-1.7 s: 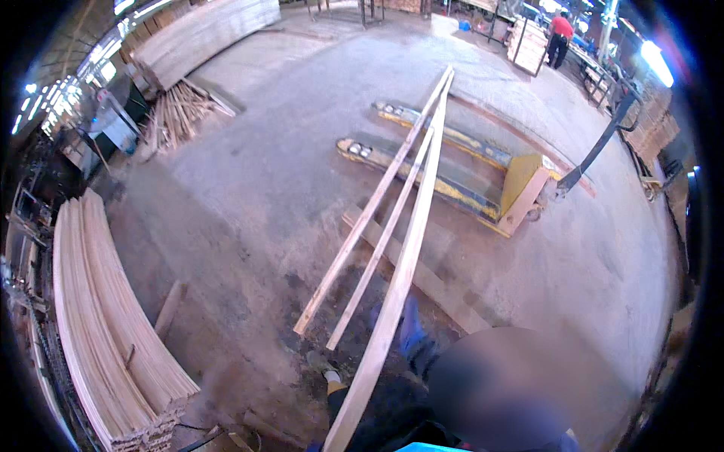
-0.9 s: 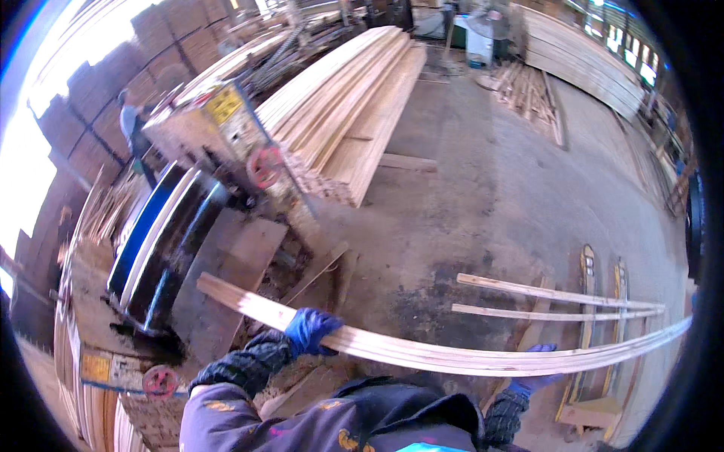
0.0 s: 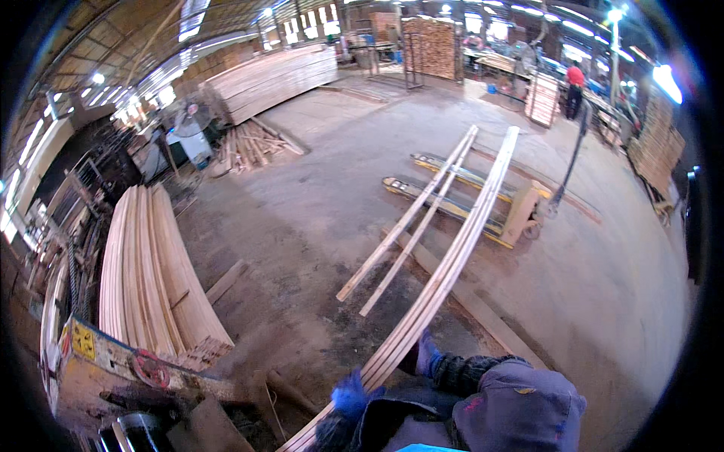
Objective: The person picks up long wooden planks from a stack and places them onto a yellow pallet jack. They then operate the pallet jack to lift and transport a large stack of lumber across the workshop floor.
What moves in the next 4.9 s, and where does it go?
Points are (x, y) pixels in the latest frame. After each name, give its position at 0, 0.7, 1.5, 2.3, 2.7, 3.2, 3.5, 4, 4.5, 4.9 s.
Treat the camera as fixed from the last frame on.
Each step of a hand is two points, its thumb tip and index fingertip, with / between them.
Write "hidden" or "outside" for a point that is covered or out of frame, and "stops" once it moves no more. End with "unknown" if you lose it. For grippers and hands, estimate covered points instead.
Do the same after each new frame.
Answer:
bundle of long wooden slats: (421, 313) (438, 309) (411, 336) (390, 345) (363, 377) (324, 400) (286, 442) (260, 437) hidden hidden
left hand: (381, 387)/(364, 372) (325, 425)/(310, 407) (300, 450)/(282, 433) (338, 420)/(314, 400) (335, 426)/(308, 403) (348, 398)/(328, 379) (324, 446)/(297, 420) (348, 378)/(341, 370) (348, 335)/(348, 336) (356, 289)/(352, 290)
right hand: (422, 326)/(401, 333) (429, 320)/(403, 315) (415, 357)/(375, 347) (418, 328)/(386, 314) (418, 326)/(402, 313) (374, 353)/(359, 325) (434, 290)/(445, 260) (428, 296)/(432, 273) (402, 297)/(409, 287) (379, 300)/(384, 302)

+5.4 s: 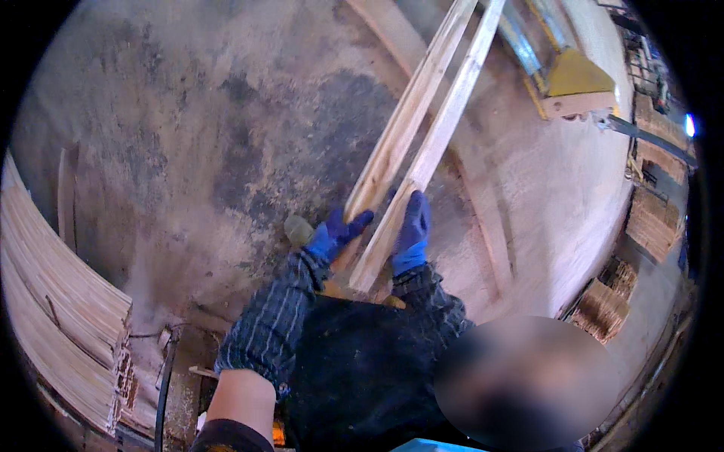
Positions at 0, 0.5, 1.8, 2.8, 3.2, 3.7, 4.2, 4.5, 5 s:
pair of long narrow wooden planks: (436, 96) (530, 101) (421, 414) (379, 403) (378, 406) (388, 435) (367, 442) (376, 443) (368, 449)
left hand: (369, 216)/(355, 216) (459, 275)/(426, 229) outside outside outside outside outside outside outside
right hand: (411, 195)/(410, 186) (435, 277)/(405, 269) (570, 266)/(530, 239) (531, 365)/(504, 400) (459, 446)/(458, 407) (466, 413)/(450, 424) outside (455, 425)/(432, 451) outside

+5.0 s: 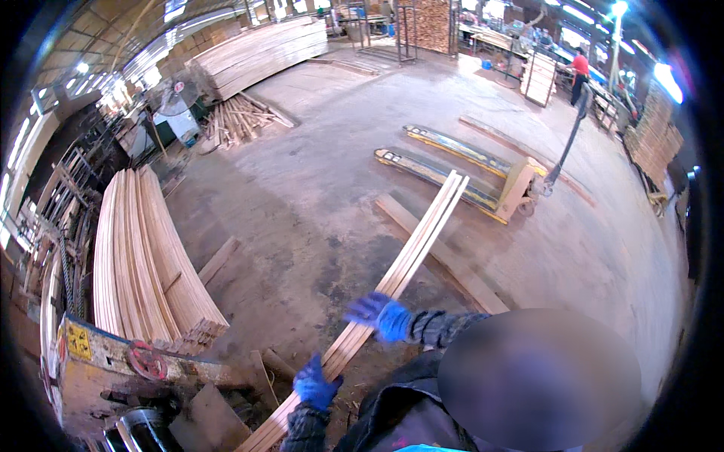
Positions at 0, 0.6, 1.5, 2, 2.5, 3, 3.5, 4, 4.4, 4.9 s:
pair of long narrow wooden planks: (348, 342) (361, 327) hidden hidden hidden hidden hidden hidden hidden hidden
yellow pallet jack: (511, 190) (511, 190) (511, 190) (511, 190) (599, 123) (591, 116) (590, 117) (584, 118) (579, 123) (574, 123)
left hand: (342, 379)/(317, 355) (408, 299)/(384, 269) (539, 189)/(528, 173) (593, 108)/(590, 92) (584, 96)/(583, 87) (579, 98)/(581, 88) (592, 100)/(594, 92) (585, 86)/(584, 77) (567, 87)/(566, 78) (554, 84)/(553, 76)
right hand: (374, 330)/(346, 314) (504, 281)/(509, 256) (603, 196)/(611, 193) (622, 192)/(628, 191) (606, 121)/(607, 115) (576, 81)/(572, 83) (566, 69)/(559, 68) (558, 55)/(552, 60) (556, 62)/(550, 67) (553, 60)/(548, 64)

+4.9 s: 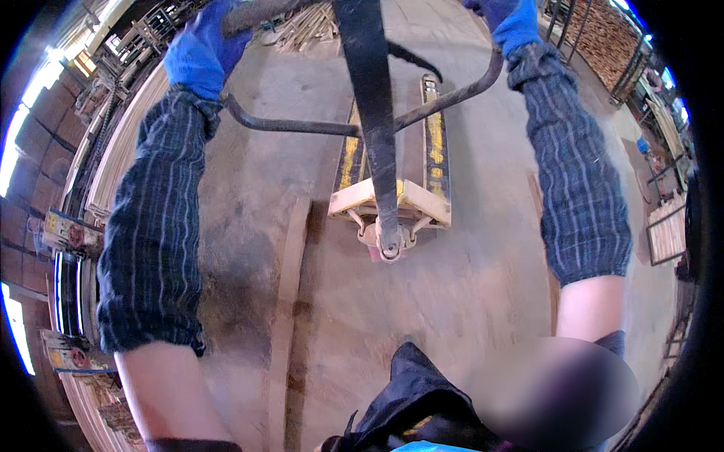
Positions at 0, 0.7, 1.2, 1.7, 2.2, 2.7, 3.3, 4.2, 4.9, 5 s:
yellow pallet jack: (388, 203) (345, 161) (347, 135) (348, 93) (372, 70) (378, 62) (398, 35) (415, 13) (406, 6) (405, 3)
left hand: (254, 25)/(246, 3) (285, 11)/outside (301, 8)/outside (312, 0)/outside outside outside outside outside outside outside

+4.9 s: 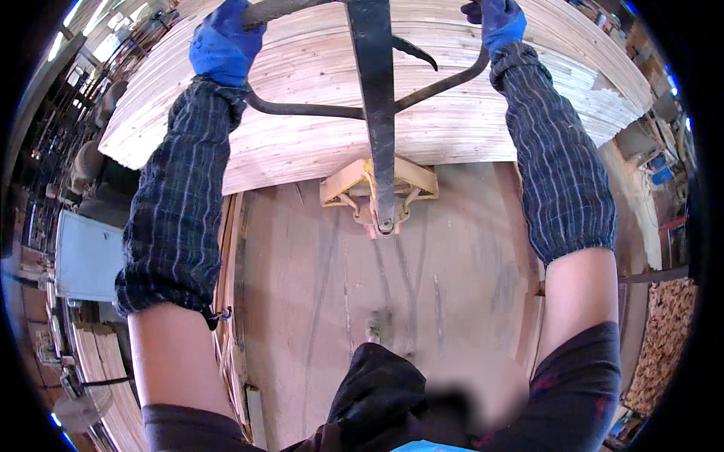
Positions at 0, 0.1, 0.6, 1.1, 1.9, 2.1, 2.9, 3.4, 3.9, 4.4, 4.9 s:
yellow pallet jack: (379, 183) (377, 161) (420, 150) (477, 183) (459, 198) (450, 260) (403, 339) (434, 320) (415, 342) (408, 405) outside
left hand: (264, 14)/(254, 5) (258, 12)/(248, 3) outside outside outside (453, 124)/(445, 41) (424, 413)/(426, 407) (393, 403)/(383, 399) (381, 409)/(375, 404) (387, 448)/(382, 445) outside
right hand: outside outside outside (515, 87)/(543, 68) (573, 221)/(607, 185) (554, 160)/(587, 96) (486, 412)/(492, 396) (461, 399)/(464, 386) (449, 412)/(451, 403) (444, 449)/(448, 444) outside

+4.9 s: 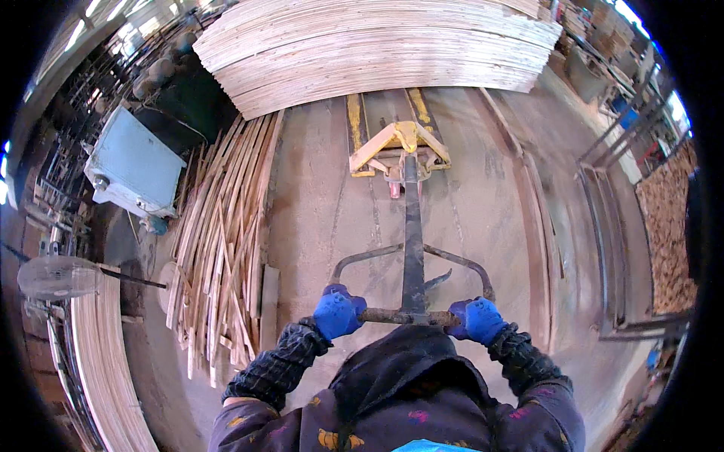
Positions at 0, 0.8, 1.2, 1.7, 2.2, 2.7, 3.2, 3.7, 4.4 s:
yellow pallet jack: (399, 147) (288, 338) (296, 330) (255, 355) (293, 266) (363, 133) (388, 78) (403, 47) (401, 21)
left hand: (360, 313)/(353, 313) (180, 230)/(174, 218) (209, 168)/(203, 150) (184, 215)/(176, 195) (241, 111)/(235, 95) (317, 28)/(314, 13) outside outside outside
right hand: (446, 329)/(452, 314) (265, 372)/(277, 339) (405, 260)/(384, 197) (396, 359)/(368, 316) (431, 178)/(447, 100) (453, 41)/(450, 9) outside outside outside

